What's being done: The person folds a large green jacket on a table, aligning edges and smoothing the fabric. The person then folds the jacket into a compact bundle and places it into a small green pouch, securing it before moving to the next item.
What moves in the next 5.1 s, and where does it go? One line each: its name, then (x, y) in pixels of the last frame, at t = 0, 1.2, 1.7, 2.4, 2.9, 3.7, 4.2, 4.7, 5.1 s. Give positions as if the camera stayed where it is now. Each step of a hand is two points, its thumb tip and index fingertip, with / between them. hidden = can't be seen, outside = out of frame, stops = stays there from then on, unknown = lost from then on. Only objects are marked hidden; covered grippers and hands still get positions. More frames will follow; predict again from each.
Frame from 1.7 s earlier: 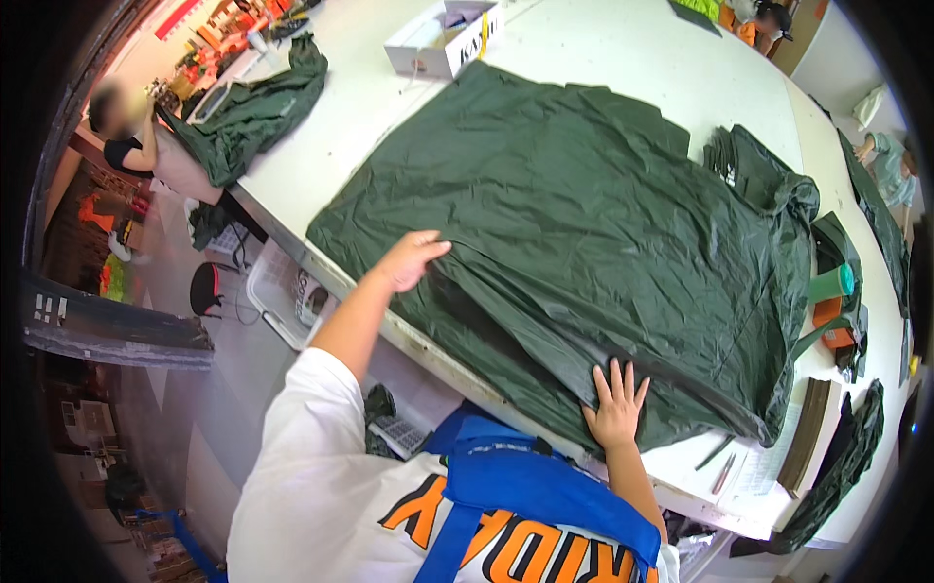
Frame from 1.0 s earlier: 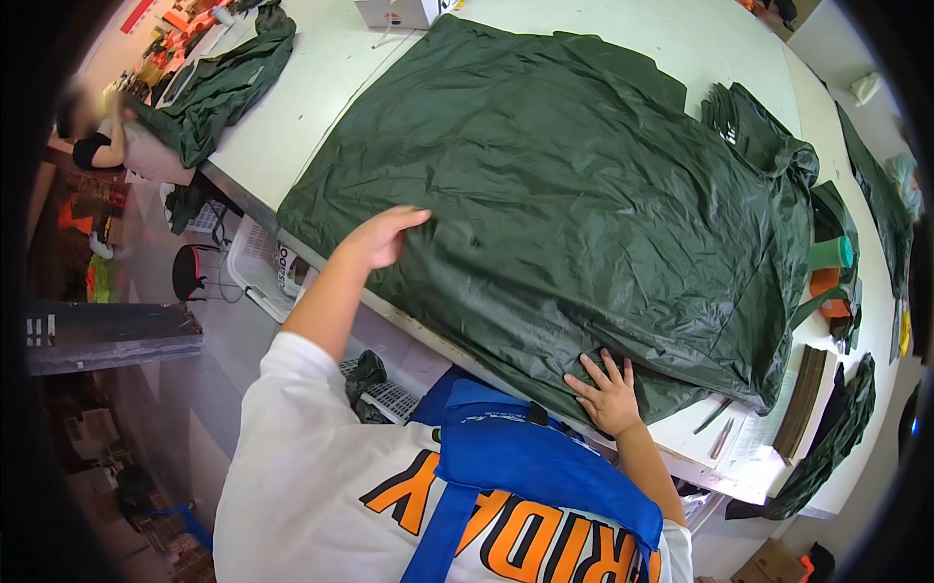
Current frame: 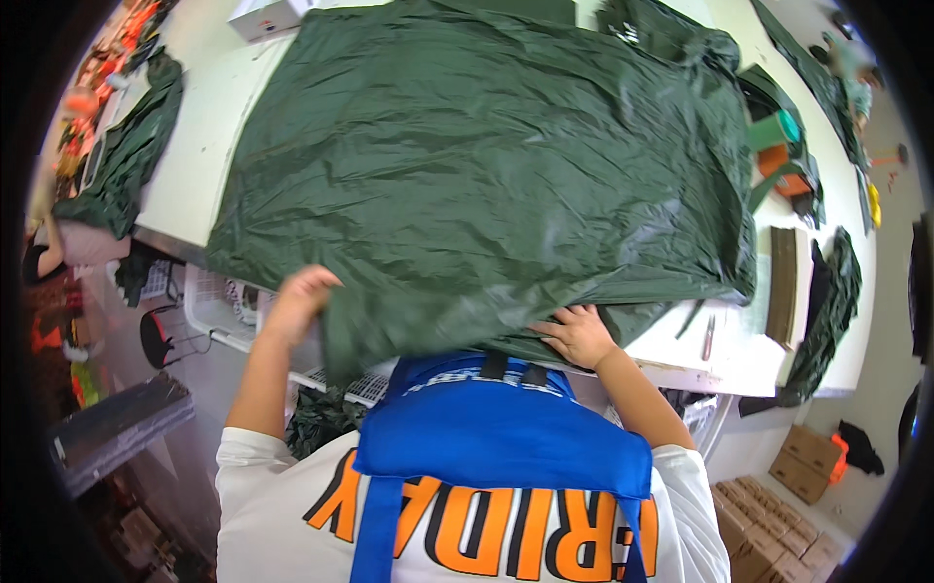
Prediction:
large green jacket: (489, 175) (491, 187) (471, 190) (463, 198) (462, 191) (503, 147) (536, 144) (520, 153) (514, 160)
left hand: (332, 294)/(336, 281) (350, 217)/(331, 210) (276, 237)/(261, 238) (254, 290)/(236, 289) (239, 286)/(231, 278) (497, 177)/(508, 143) (553, 162)/(558, 162) (541, 258)/(561, 246) (543, 217)/(548, 186)
right hand: (549, 343)/(533, 325) (586, 325)/(587, 285) (605, 347)/(605, 315) (610, 383)/(608, 361) (643, 362)/(638, 347) (678, 200)/(689, 195) (677, 208)/(690, 209) (580, 221)/(582, 230) (590, 225)/(590, 232)

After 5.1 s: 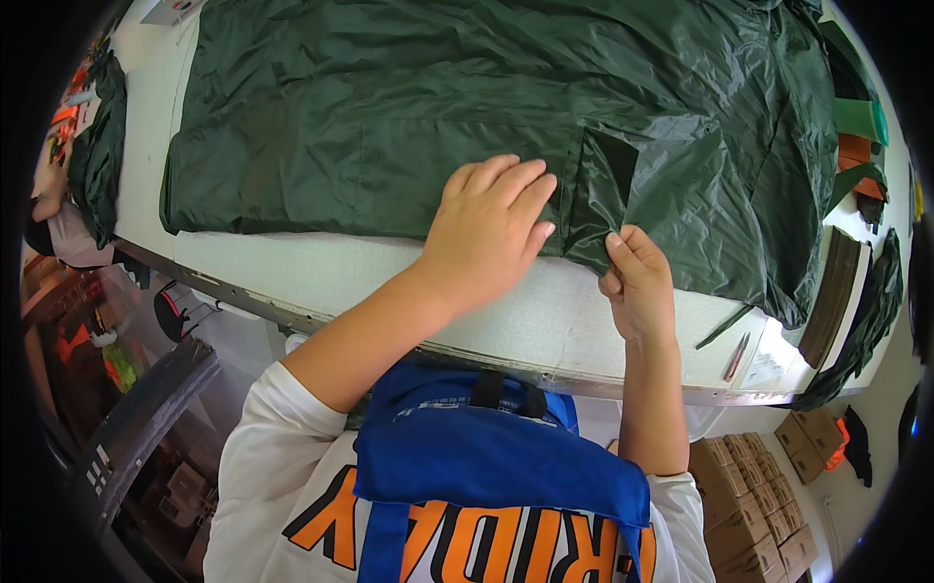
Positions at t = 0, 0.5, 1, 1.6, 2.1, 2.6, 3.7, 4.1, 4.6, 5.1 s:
large green jacket: (496, 131) (513, 139) (518, 134) (594, 137) (659, 163) (647, 214) (622, 212) (598, 217) (627, 186) (573, 199)
small thread snips: (736, 357) (736, 357) (736, 357) (739, 347) (800, 337) (779, 350) hidden hidden hidden hidden
left hand: (540, 229)/(549, 180) (549, 265)/(534, 243) (529, 245)/(511, 188) (533, 257)/(569, 218) (498, 229)/(534, 211) (444, 305)/(478, 281) (627, 332)/(674, 293) (618, 311)/(655, 276) (670, 283)/(694, 247) (533, 150)/(549, 143)
right hand: (612, 234)/(610, 245) (580, 298)/(567, 262) (762, 296)/(768, 255) (731, 353)/(752, 342) (790, 317)/(805, 317) (769, 346)/(775, 347) (708, 367)/(711, 371) (807, 273)/(807, 257) (858, 108)/(858, 109) (751, 281)/(805, 250)

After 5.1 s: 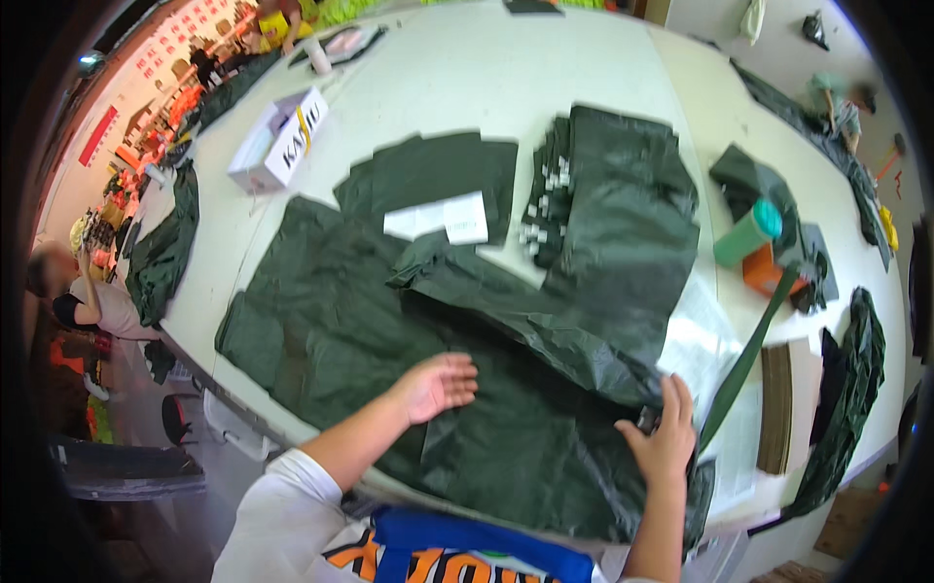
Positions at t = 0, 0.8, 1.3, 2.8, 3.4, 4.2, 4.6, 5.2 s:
large green jacket: (467, 386) (481, 399) (497, 407) (341, 361) (348, 368) (393, 347) (402, 339) (414, 352)
small thread snips: hidden hidden hidden (477, 383) (501, 352) (681, 349) (691, 371) (691, 371)
left hand: (453, 359)/(467, 355) (437, 281)/(442, 249) (621, 347)/(617, 325) (387, 374)/(396, 388) (388, 420)/(388, 409) (358, 312)/(344, 296) (374, 313)/(367, 299) (383, 240)/(382, 246)
right hand: (627, 423)/(661, 381) (661, 491)/(667, 472) (668, 492)/(668, 486) (453, 379)/(449, 379) (469, 359)/(486, 357) (669, 350)/(684, 337) (594, 357)/(597, 332) (612, 352)/(617, 332)

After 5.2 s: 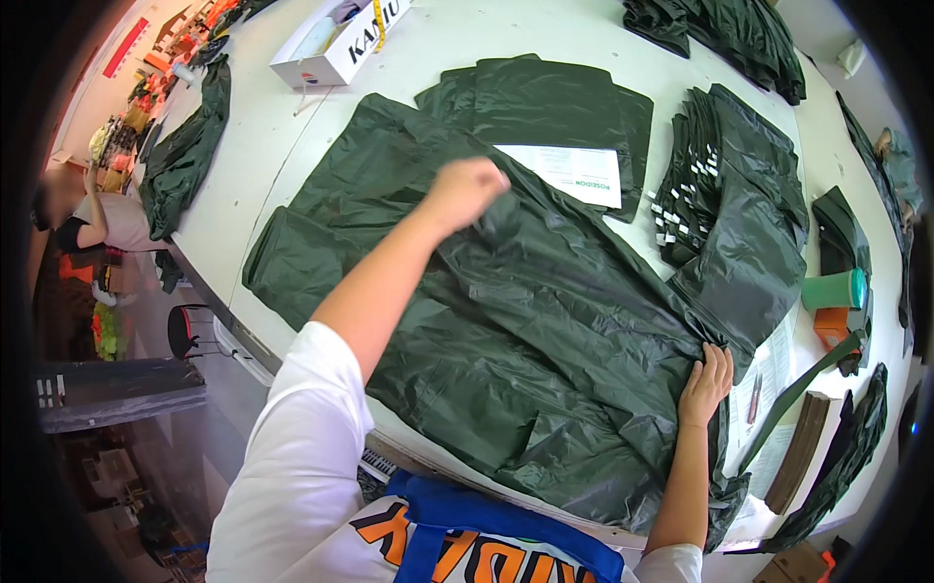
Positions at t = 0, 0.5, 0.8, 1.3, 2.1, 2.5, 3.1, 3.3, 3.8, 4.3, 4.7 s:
large green jacket: (504, 321) (512, 323) (483, 350) (467, 366) (432, 363) (421, 364) (445, 354) (464, 358) (515, 397) (516, 383) (503, 372)
left hand: (494, 174)/(487, 180) (471, 196)/(463, 192) (400, 235)/(398, 207) (290, 321)/(263, 299) (251, 345)/(257, 346) (225, 324)/(236, 326) (276, 325)/(262, 307) (352, 347)/(347, 316) (413, 288)/(424, 278) (508, 303)/(520, 264) (464, 254)/(481, 226)
right hand: (700, 364)/(711, 346) (709, 362)/(720, 346) (712, 366)/(732, 347) (644, 474)/(667, 454) (701, 468)/(713, 473) (706, 466)/(715, 473) (700, 472)/(711, 476) (692, 477)/(706, 478) (722, 467)/(725, 446) (696, 388)/(717, 354) (703, 376)/(711, 339)

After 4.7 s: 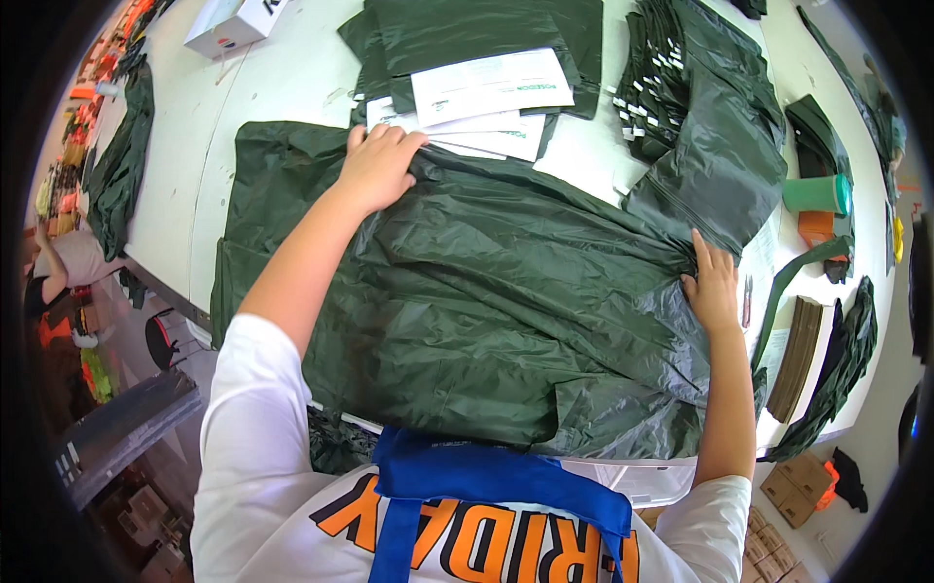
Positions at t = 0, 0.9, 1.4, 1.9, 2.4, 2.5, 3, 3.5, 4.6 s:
large green jacket: (474, 299) (512, 385) (546, 381) (564, 380) (582, 373) (597, 388) (593, 375) (474, 358) (398, 337)
left hand: (409, 179)/(422, 145) (420, 403)/(416, 360) (419, 385)/(418, 348) (404, 369)/(399, 323) (627, 425)/(654, 413) (644, 409)/(656, 396) (616, 464)/(640, 422) (418, 380)/(399, 342) (257, 278)/(244, 248)
right hand: (692, 277)/(696, 238) (668, 431)/(670, 412) (759, 383)/(761, 368) (753, 376)/(752, 372) (748, 373)/(750, 363) (745, 373)/(749, 364) (761, 387)/(762, 374) (592, 408)/(613, 377) (626, 395)/(644, 370)

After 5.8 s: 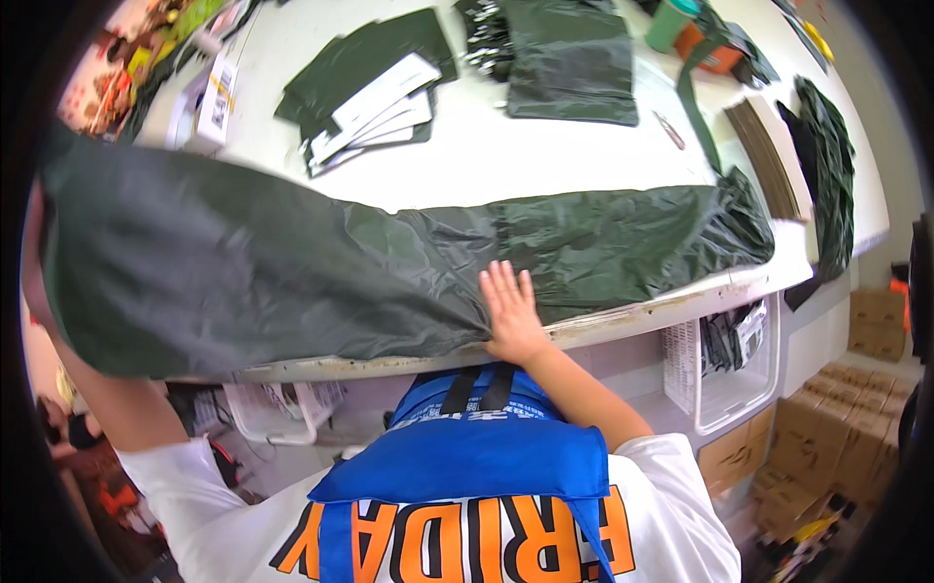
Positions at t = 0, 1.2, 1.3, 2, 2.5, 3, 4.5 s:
large green jacket: (438, 270) (632, 230) (634, 231) (638, 238) (626, 238) (575, 231) (551, 239)
left hand: (74, 224)/(84, 182) (505, 330)/(528, 277) (497, 325)/(529, 278) (475, 324)/(515, 285) (483, 322)/(513, 287) (414, 286)/(388, 240) (535, 265)/(531, 208)
right hand: (484, 340)/(486, 273) (692, 326)/(696, 319) (746, 310)/(756, 303) (754, 256)/(761, 260) (735, 242)/(740, 230) (715, 208)/(712, 216) (698, 209)/(698, 216)

